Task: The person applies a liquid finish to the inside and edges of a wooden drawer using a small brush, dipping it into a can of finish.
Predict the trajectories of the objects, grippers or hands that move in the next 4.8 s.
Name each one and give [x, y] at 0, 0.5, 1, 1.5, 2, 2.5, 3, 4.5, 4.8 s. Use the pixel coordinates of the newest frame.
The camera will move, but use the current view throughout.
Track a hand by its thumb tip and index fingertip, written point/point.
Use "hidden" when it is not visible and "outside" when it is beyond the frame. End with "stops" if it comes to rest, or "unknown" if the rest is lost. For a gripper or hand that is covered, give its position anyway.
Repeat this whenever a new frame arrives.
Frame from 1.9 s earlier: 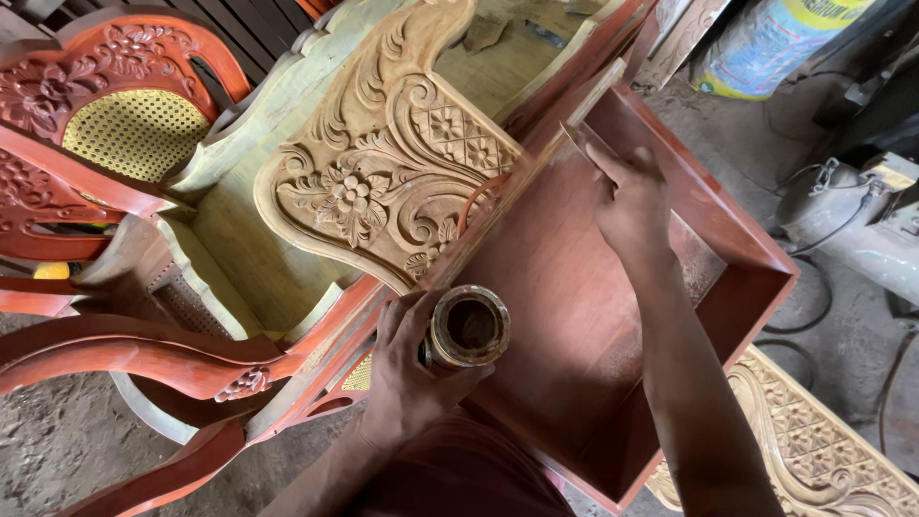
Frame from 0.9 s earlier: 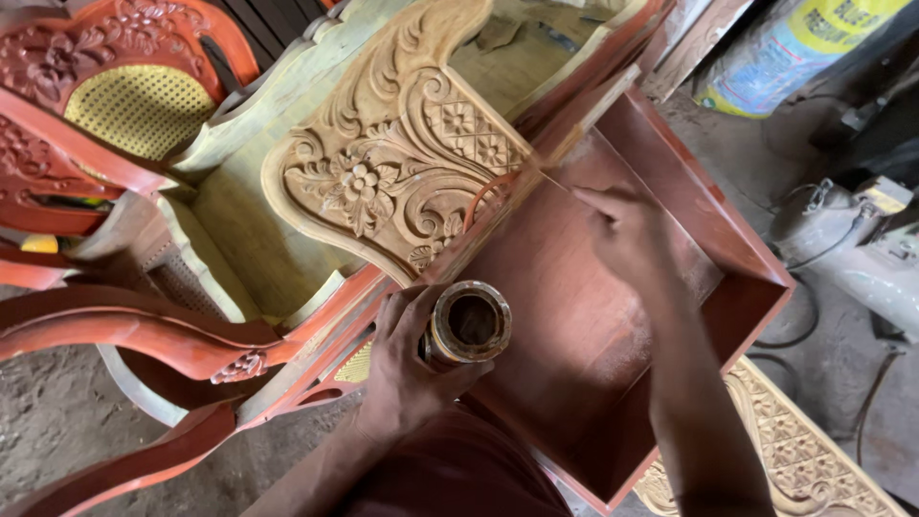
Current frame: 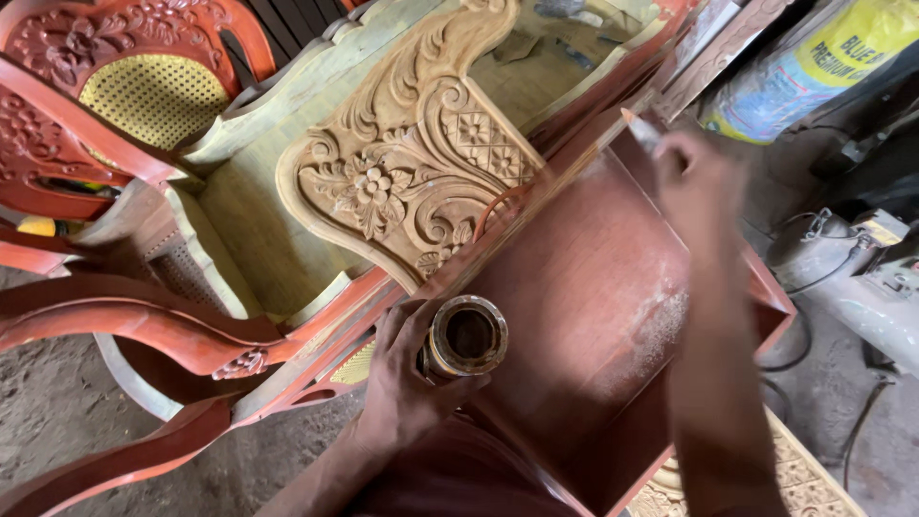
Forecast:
open metal can of brown finish: [464, 337] [471, 338] [474, 340] [472, 337] [470, 341] [468, 336] [463, 309] [477, 308] [483, 308]
small thin brush applicator: [645, 134] [599, 169] [629, 147] [604, 159] [607, 142] [593, 167] [631, 132] [648, 119] [654, 125]
left hand: [482, 377]/[449, 300] [485, 378]/[456, 301] [487, 382]/[460, 304] [485, 377]/[458, 302] [486, 379]/[457, 304] [484, 377]/[452, 298] [483, 348]/[442, 265] [491, 350]/[459, 270] [499, 348]/[463, 268]
right hand: [660, 147]/[653, 145] [606, 195]/[604, 166] [637, 167]/[633, 144] [618, 188]/[604, 169] [640, 154]/[615, 144] [621, 162]/[618, 156] [638, 162]/[644, 133] [647, 152]/[647, 118] [646, 150]/[645, 127]

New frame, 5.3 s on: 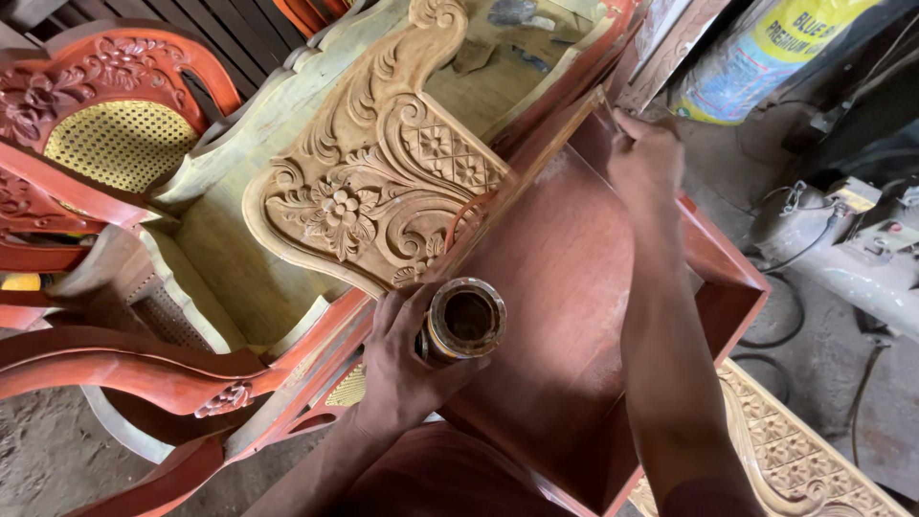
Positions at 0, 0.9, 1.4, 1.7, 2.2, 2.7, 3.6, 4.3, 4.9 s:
open metal can of brown finish: [464, 320] [464, 327] [461, 329] [458, 327] [466, 331] [443, 335] [321, 420] [339, 455] [353, 440]
small thin brush applicator: [610, 115] [611, 112] [624, 116] [623, 107] [613, 122] [585, 145] [508, 319] [343, 480] [360, 438]
left hand: [482, 358]/[444, 282] [481, 366]/[446, 289] [479, 369]/[441, 291] [476, 367]/[438, 288] [483, 370]/[447, 291] [463, 370]/[419, 295] [350, 449]/[296, 394] [357, 479]/[312, 423] [370, 464]/[319, 411]
right hand: [620, 139]/[618, 116] [619, 130]/[613, 109] [638, 130]/[630, 105] [638, 134]/[622, 111] [621, 145]/[611, 117] [604, 152]/[600, 126] [526, 338]/[511, 314] [377, 513]/[369, 473] [396, 445]/[380, 428]

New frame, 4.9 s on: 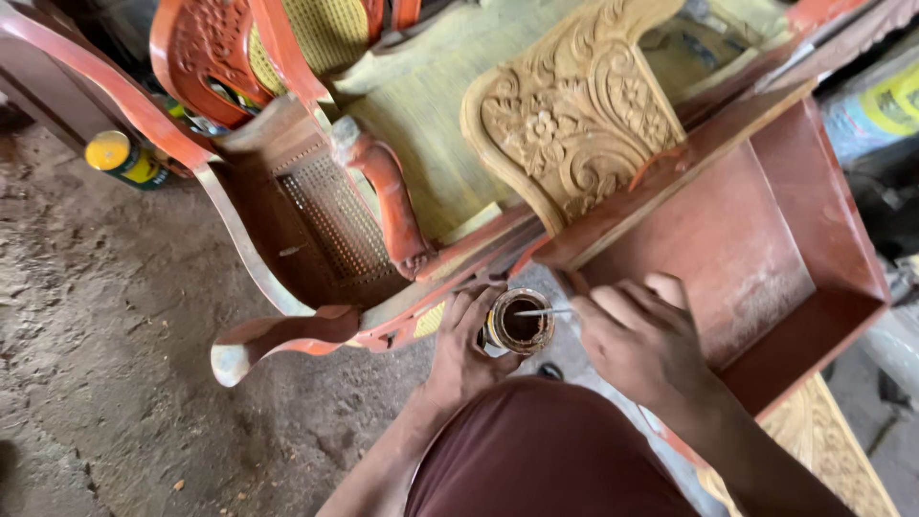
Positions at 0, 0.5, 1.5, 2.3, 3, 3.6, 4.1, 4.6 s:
open metal can of brown finish: [518, 322] [530, 301] [518, 301] [514, 298] [508, 295] [513, 295] stops
small thin brush applicator: [550, 310] [588, 311] [616, 271] [584, 286] [596, 292] [610, 275] stops
left hand: [520, 350]/[501, 286] [540, 335]/[516, 268] [532, 336]/[505, 269] [530, 330]/[501, 270] [526, 325]/[497, 266] [530, 328]/[504, 270] [530, 326]/[502, 266] [537, 326]/[512, 265]
right hand: [584, 322]/[577, 303] [634, 325]/[631, 310] [630, 305]/[628, 277] [610, 315]/[609, 287] [620, 318]/[615, 294] [625, 305]/[623, 282] stops

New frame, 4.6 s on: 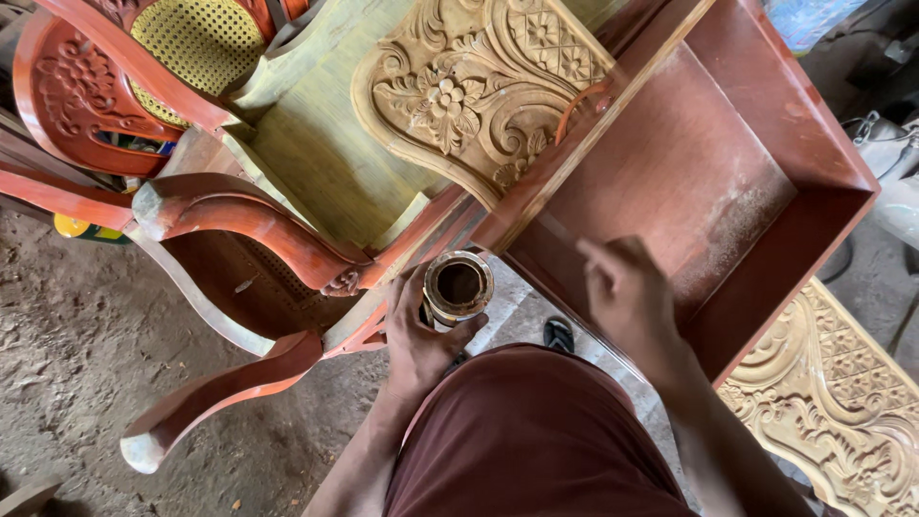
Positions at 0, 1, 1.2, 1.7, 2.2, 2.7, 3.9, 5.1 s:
small thin brush applicator: [564, 234] [591, 202] [585, 196] [578, 193] [547, 234] [590, 188] [655, 122] [587, 177]
left hand: [483, 318]/[442, 261] [485, 312]/[438, 256] [485, 312]/[439, 256] [486, 313]/[438, 255] [484, 313]/[438, 258] [479, 312]/[430, 257] [476, 315]/[420, 263] [490, 310]/[441, 253]
right hand: [588, 265]/[580, 243] [615, 227]/[607, 203] [601, 230]/[597, 203] [602, 231]/[590, 203] [589, 240]/[578, 222] [595, 236]/[588, 214] [692, 141]/[675, 126] [610, 208]/[592, 175]

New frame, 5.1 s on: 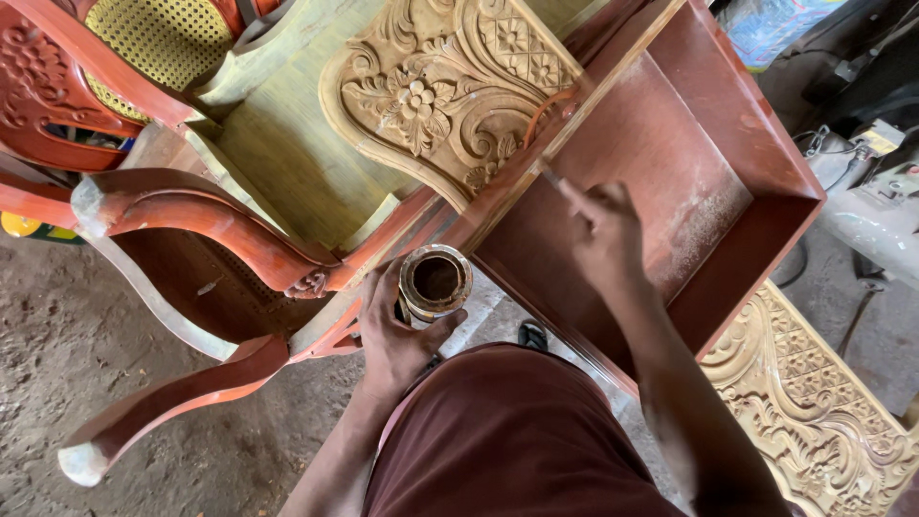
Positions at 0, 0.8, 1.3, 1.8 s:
small thin brush applicator: [559, 182] [555, 204] [561, 185] [570, 177]

